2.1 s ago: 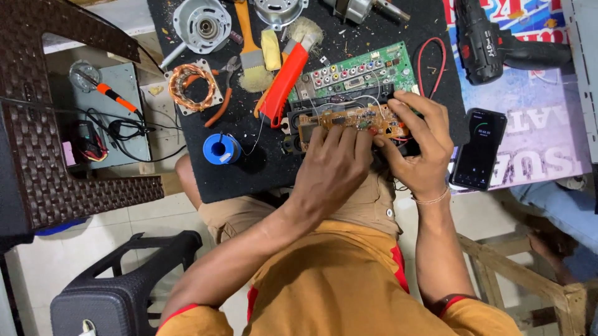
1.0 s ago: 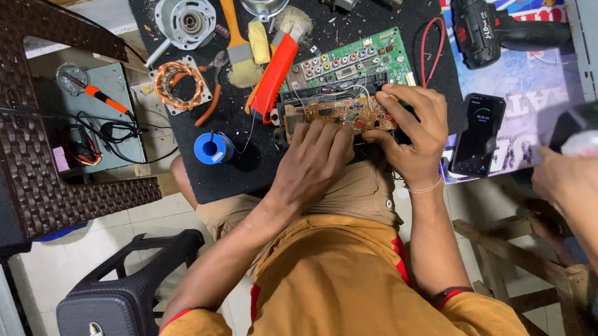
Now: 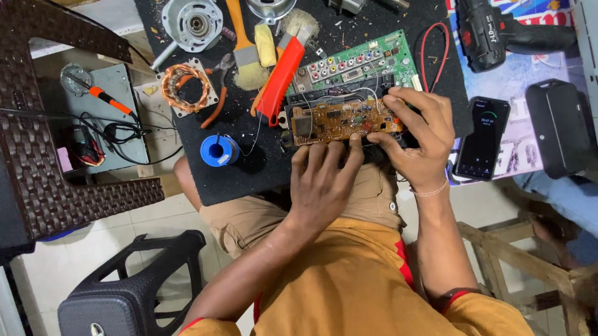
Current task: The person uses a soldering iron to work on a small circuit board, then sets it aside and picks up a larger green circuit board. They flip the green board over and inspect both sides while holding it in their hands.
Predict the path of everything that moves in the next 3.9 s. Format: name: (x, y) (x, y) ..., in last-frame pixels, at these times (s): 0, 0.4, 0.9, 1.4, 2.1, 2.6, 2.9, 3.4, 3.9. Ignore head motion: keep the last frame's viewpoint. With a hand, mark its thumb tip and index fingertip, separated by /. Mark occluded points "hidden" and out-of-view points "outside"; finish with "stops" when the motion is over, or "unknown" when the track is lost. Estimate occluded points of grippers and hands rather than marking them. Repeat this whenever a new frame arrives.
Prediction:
small brown circuit board on black housing: (345, 120) (346, 122) (337, 124) (337, 123) (334, 133) (332, 127) (340, 131) (351, 126) (356, 113)
left hand: (345, 154)/(355, 142) (340, 163)/(355, 148) (297, 163)/(304, 156) (280, 164)/(282, 160) (279, 166)/(275, 158) (282, 159)/(274, 158) (284, 159)/(274, 170) (295, 152)/(281, 147) (297, 135)/(291, 141)
right hand: (363, 132)/(384, 98) (361, 135)/(383, 98) (351, 149)/(387, 90) (350, 140)/(378, 96) (361, 146)/(380, 106) (352, 141)/(380, 98) (355, 147)/(383, 101) (355, 145)/(386, 101) (366, 139)/(403, 100)

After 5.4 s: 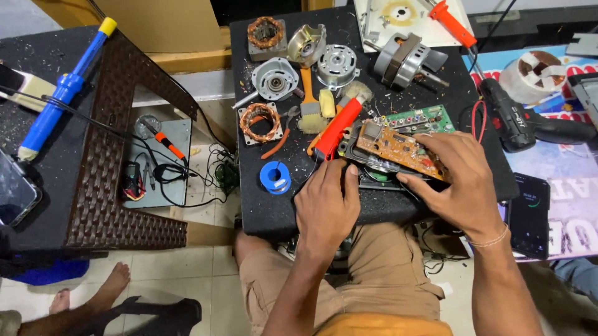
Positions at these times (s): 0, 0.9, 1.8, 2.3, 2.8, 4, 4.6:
small brown circuit board on black housing: (397, 152) (513, 63) outside outside (374, 24) stops
large green circuit board: (413, 123) (413, 123) (413, 123) (413, 123) (413, 123) (400, 145) (402, 145)
left hand: (351, 169)/(346, 172) (357, 167)/(352, 165) (358, 168)/(354, 167) (358, 168)/(354, 166) (357, 167)/(353, 166) (353, 139)/(358, 129) (346, 132)/(340, 109)
right hand: (398, 175)/(415, 139) (496, 93)/(540, 54) (442, 0)/outside (371, 13)/outside outside (409, 146)/(422, 110) (412, 146)/(430, 115)

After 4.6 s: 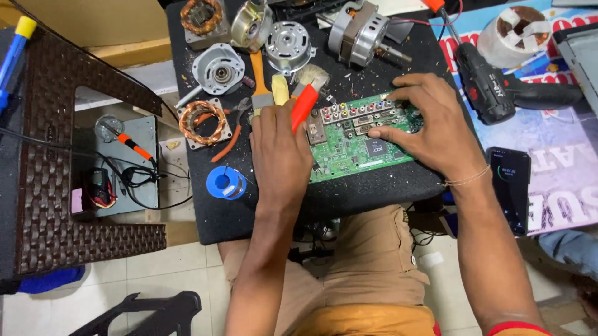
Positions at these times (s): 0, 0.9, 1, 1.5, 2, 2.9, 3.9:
large green circuit board: (363, 136) (381, 128) (383, 127) (401, 135) (380, 176) (369, 173) (373, 144)
red utility knife: (301, 111) (287, 118) (289, 120) (275, 125) (278, 129) (281, 129) (299, 122)
left hand: (301, 127)/(291, 101) (310, 124)/(284, 101) (304, 128)/(285, 105) (293, 121)/(293, 117) (308, 129)/(309, 129) (311, 136)/(303, 128) (314, 136)/(310, 133)
right hand: (373, 136)/(391, 99) (392, 132)/(433, 95) (393, 133)/(438, 97) (464, 153)/(507, 76) (412, 216)/(409, 197) (382, 252)/(391, 169) (417, 173)/(439, 146)

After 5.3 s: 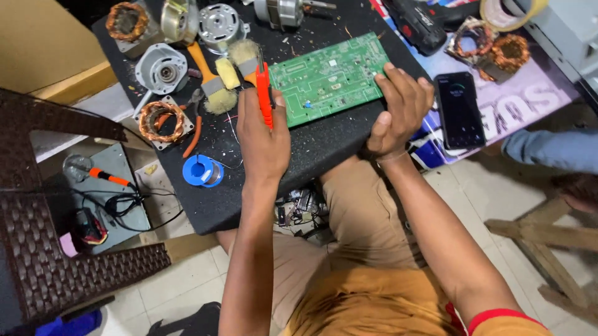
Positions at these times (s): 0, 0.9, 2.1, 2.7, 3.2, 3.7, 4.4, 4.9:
large green circuit board: (329, 80) (331, 75) (336, 80) (334, 84) (329, 80) (330, 78) (319, 84) (309, 82)
left hand: (278, 99)/(277, 98) (274, 85)/(274, 90) (277, 88)/(274, 89) (277, 94)/(276, 98) (271, 95)/(273, 95) (273, 97)/(273, 95) (272, 98)/(270, 95) (267, 96)/(261, 88)
right hand: (385, 117)/(375, 75) (386, 107)/(375, 80) (390, 114)/(376, 83) (389, 118)/(377, 86) (387, 113)/(376, 86) (389, 89)/(374, 85) (357, 61)/(351, 48) (328, 69)/(324, 42)

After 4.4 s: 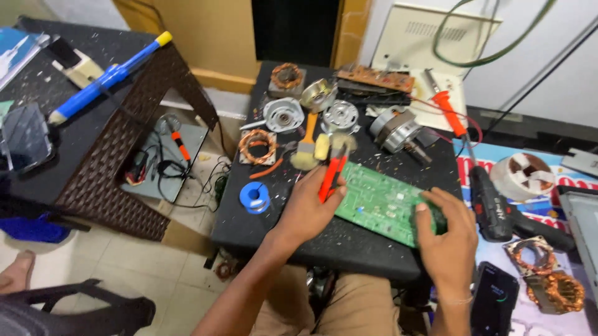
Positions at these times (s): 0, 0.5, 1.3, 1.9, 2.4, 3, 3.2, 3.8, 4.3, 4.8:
large green circuit board: (383, 203) (376, 196) (395, 192) (395, 182) (397, 176) (411, 140) (421, 142) (450, 153) (450, 156) (441, 154)
red utility knife: (331, 178) (331, 182) (373, 133) (352, 139) (351, 137) (338, 129) (345, 136) (369, 159) (365, 169) (364, 171)
left hand: (342, 188)/(341, 185) (340, 185)/(340, 178) (386, 147)/(378, 128) (371, 150)/(353, 150) (372, 144)/(363, 146) (366, 118)/(361, 117) (371, 124)/(364, 126) (406, 161)/(389, 165) (395, 162)/(366, 172) (387, 169)/(369, 169)
right hand: (423, 208)/(424, 195) (396, 196)/(405, 176) (398, 161)/(406, 156) (407, 153)/(413, 154) (433, 147)/(426, 156) (472, 142)/(471, 146) (482, 135)/(474, 139) (513, 148)/(496, 134) (494, 146)/(496, 146) (455, 142)/(491, 159)

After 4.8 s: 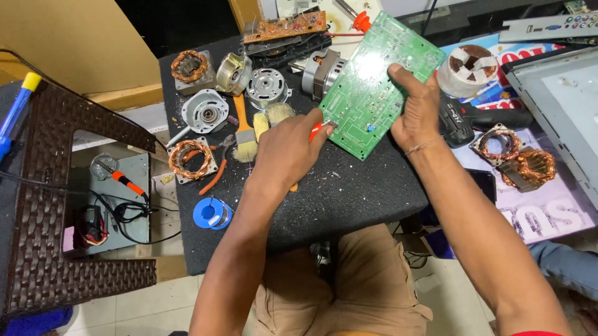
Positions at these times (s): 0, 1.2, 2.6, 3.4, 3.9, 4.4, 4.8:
large green circuit board: (381, 85) (372, 100) (371, 101) (369, 103) (369, 111) (375, 116) (374, 125)
red utility knife: (308, 137) (294, 163) (285, 178) (282, 183) (282, 179) (280, 189) (285, 190)
left hand: (330, 127)/(313, 133) (321, 148)/(313, 148) (324, 157)/(320, 151) (324, 155)/(319, 154) (319, 144)/(309, 149) (319, 156)/(309, 164) (320, 160)/(311, 160)
right hand: (389, 69)/(432, 70) (375, 86)/(395, 80) (377, 83)/(402, 81) (373, 85)/(402, 79) (393, 75)/(391, 76) (431, 62)/(399, 57) (436, 65)/(423, 94)

